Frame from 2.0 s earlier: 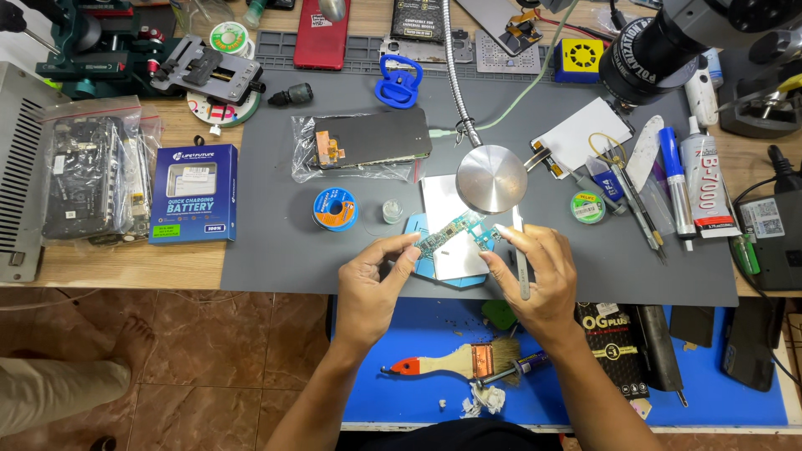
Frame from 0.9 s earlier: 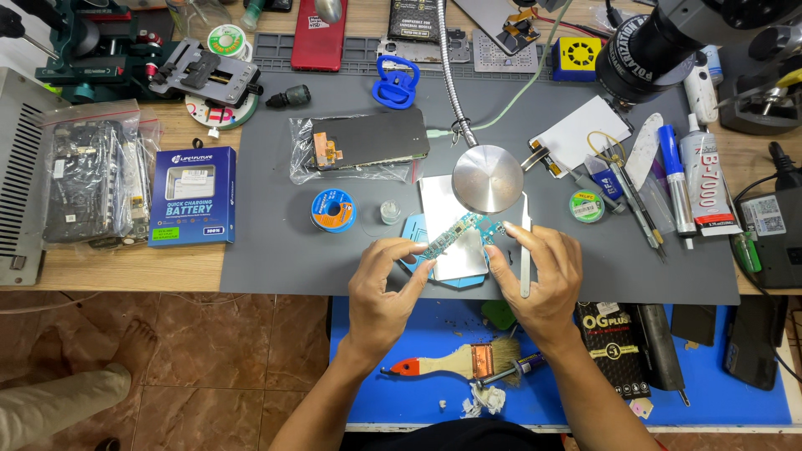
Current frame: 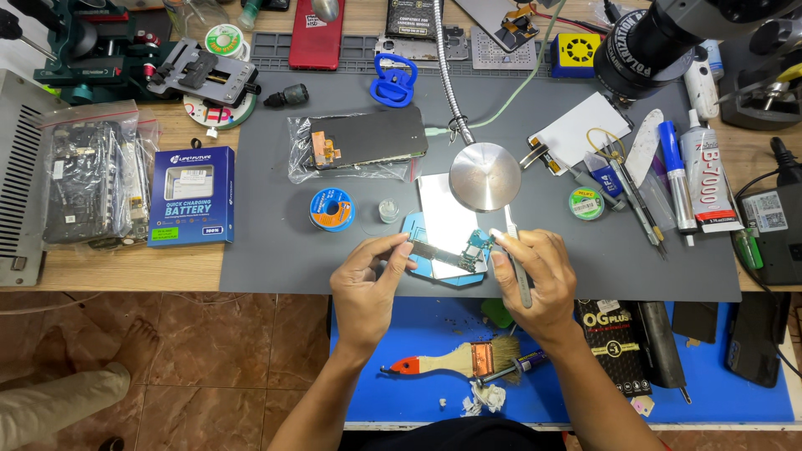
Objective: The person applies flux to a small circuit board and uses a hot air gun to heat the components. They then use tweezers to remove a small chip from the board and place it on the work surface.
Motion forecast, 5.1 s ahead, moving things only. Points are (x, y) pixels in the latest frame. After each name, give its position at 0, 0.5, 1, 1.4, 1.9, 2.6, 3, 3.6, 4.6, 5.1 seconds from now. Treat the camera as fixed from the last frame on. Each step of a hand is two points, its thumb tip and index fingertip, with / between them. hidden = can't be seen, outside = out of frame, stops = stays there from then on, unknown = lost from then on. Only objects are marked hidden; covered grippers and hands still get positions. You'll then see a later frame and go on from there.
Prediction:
small teal circuit board: (454, 256) (457, 247) (454, 244) (448, 237) (443, 229) (454, 224) stops
metal tweezers: (518, 258) (517, 249) (513, 248) (516, 226) (547, 235) (506, 263) (514, 258) (511, 244) (498, 231) (492, 232)
left hand: (409, 249)/(410, 238) (421, 256)/(418, 237) (416, 249)/(414, 234) (411, 246)/(408, 235) (402, 244)/(399, 232) (402, 244)/(398, 230) (421, 254)/(419, 237) (446, 256)/(439, 248) (459, 238)/(468, 226) (449, 224)/(452, 220)
right hand: (498, 250)/(498, 236) (500, 246)/(501, 219) (490, 254)/(494, 216) (495, 254)/(508, 207) (530, 236)/(540, 204) (487, 263)/(484, 255) (495, 257)/(493, 251) (503, 240)/(500, 237) (470, 233)/(475, 231) (464, 225)/(466, 217)

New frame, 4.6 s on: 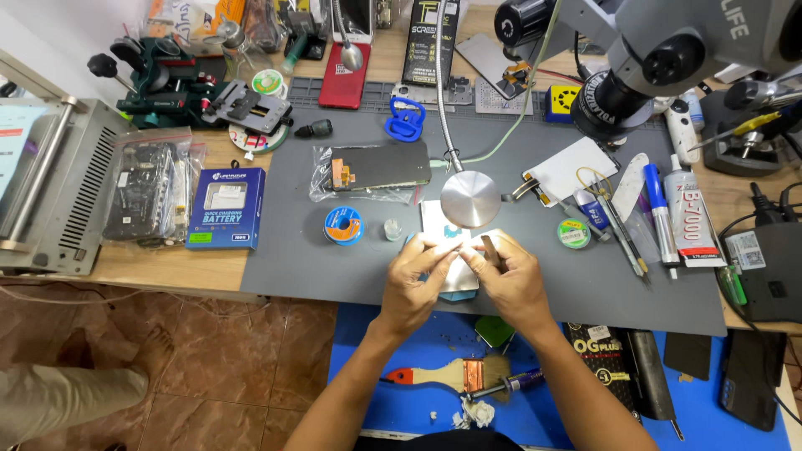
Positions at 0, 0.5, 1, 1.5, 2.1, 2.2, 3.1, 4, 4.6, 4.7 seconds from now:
small teal circuit board: (450, 233) (450, 233) (450, 233) (450, 233) (450, 233) (444, 241) (445, 262) (444, 263) (453, 260) (455, 259)
metal tweezers: (490, 252) (483, 251) (481, 256) (482, 267) (508, 251) (511, 244) (478, 243) (476, 246) (511, 233) (511, 232)
left hand: (453, 254)/(461, 243) (445, 242)/(448, 238) (446, 247)/(448, 244) (455, 253)/(452, 249) (448, 256)/(444, 238) (449, 259)/(444, 235) (426, 256)/(430, 252) (443, 258)/(438, 257) stops
right hand: (464, 252)/(470, 250) (459, 244)/(461, 237) (459, 247)/(464, 244) (463, 251)/(466, 251) (485, 243)/(486, 241) (495, 240)/(494, 235) (466, 250)/(456, 244) (462, 252)/(455, 247) (500, 227)/(499, 223) (501, 227)/(499, 221)

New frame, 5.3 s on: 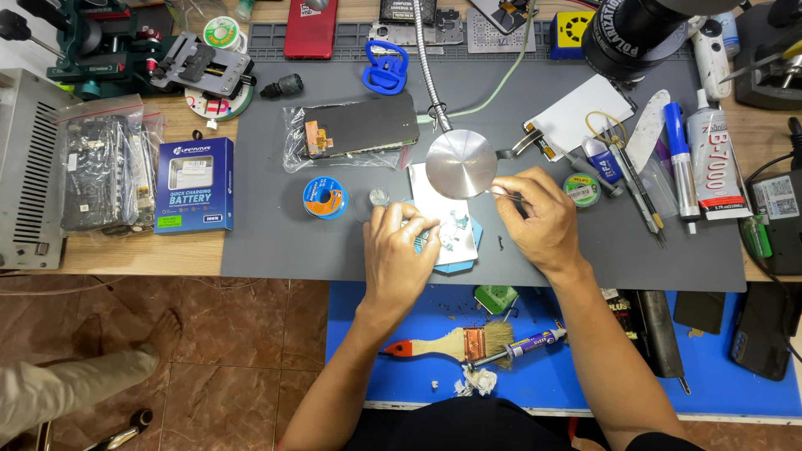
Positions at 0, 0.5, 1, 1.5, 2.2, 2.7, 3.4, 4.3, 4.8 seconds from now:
metal tweezers: (510, 198) (507, 199) (507, 200) (508, 200) (501, 282) (371, 236) (382, 223) (402, 233) (410, 235)
left hand: (435, 228)/(434, 227) (438, 228)/(435, 228) (437, 225)/(433, 229) (432, 226)/(435, 222) (467, 288)/(460, 261) (396, 237)/(401, 224) (410, 231)/(406, 221) (428, 235)/(415, 227) (432, 237)/(419, 229)
right hand: (499, 189)/(495, 184) (497, 191)/(493, 185) (496, 193)/(490, 187) (496, 192)/(490, 186) (480, 263)/(472, 260) (441, 247)/(453, 197) (475, 232)/(484, 194) (474, 234)/(481, 198) (473, 235)/(479, 198)

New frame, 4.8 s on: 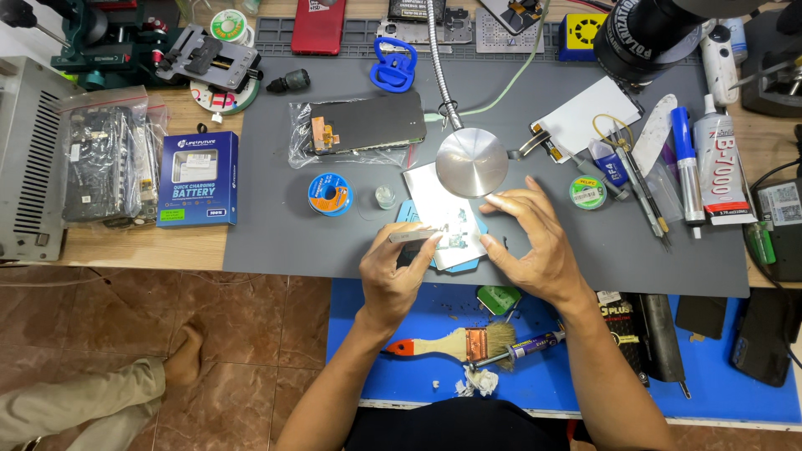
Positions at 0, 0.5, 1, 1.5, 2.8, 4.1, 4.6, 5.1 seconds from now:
small teal circuit board: (454, 234) (454, 234) (454, 234) (454, 242) (451, 255) stops
metal tweezers: (416, 234) (419, 236) (413, 235) (389, 233) (396, 229) (400, 232) (401, 232) (400, 256)
rectangular silver metal plate: (445, 215) (445, 215) (446, 216) (449, 214) (457, 231) stops
left hand: (439, 236)/(426, 228) (443, 237)/(430, 231) (440, 233)/(427, 228) (418, 233)/(407, 223) (423, 237)/(424, 232) (417, 237)/(419, 231) (417, 238)/(419, 233) (426, 256)/(418, 248)
right hand: (480, 236)/(486, 199) (477, 236)/(483, 200) (459, 259)/(462, 205) (459, 268)/(474, 213) (485, 275)/(496, 244) stops

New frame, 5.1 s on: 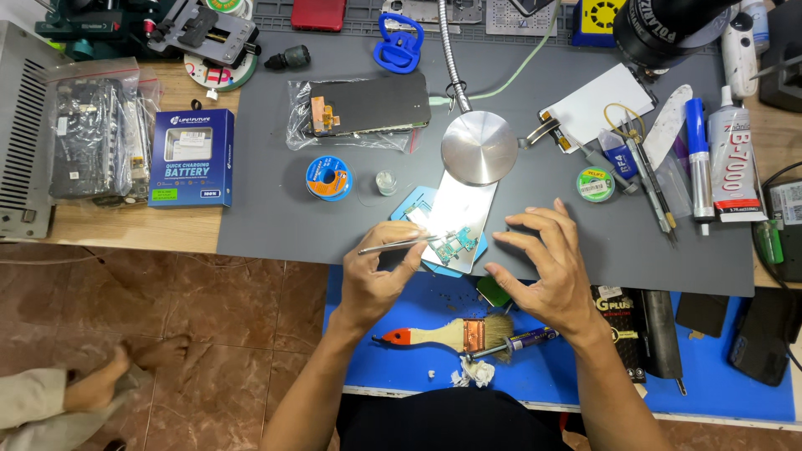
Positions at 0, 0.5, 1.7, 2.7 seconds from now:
metal tweezers: (400, 244) (410, 257) stops
left hand: (427, 244)/(419, 236) (438, 252)/(429, 247) (437, 252)/(427, 252) (438, 254)/(426, 254)

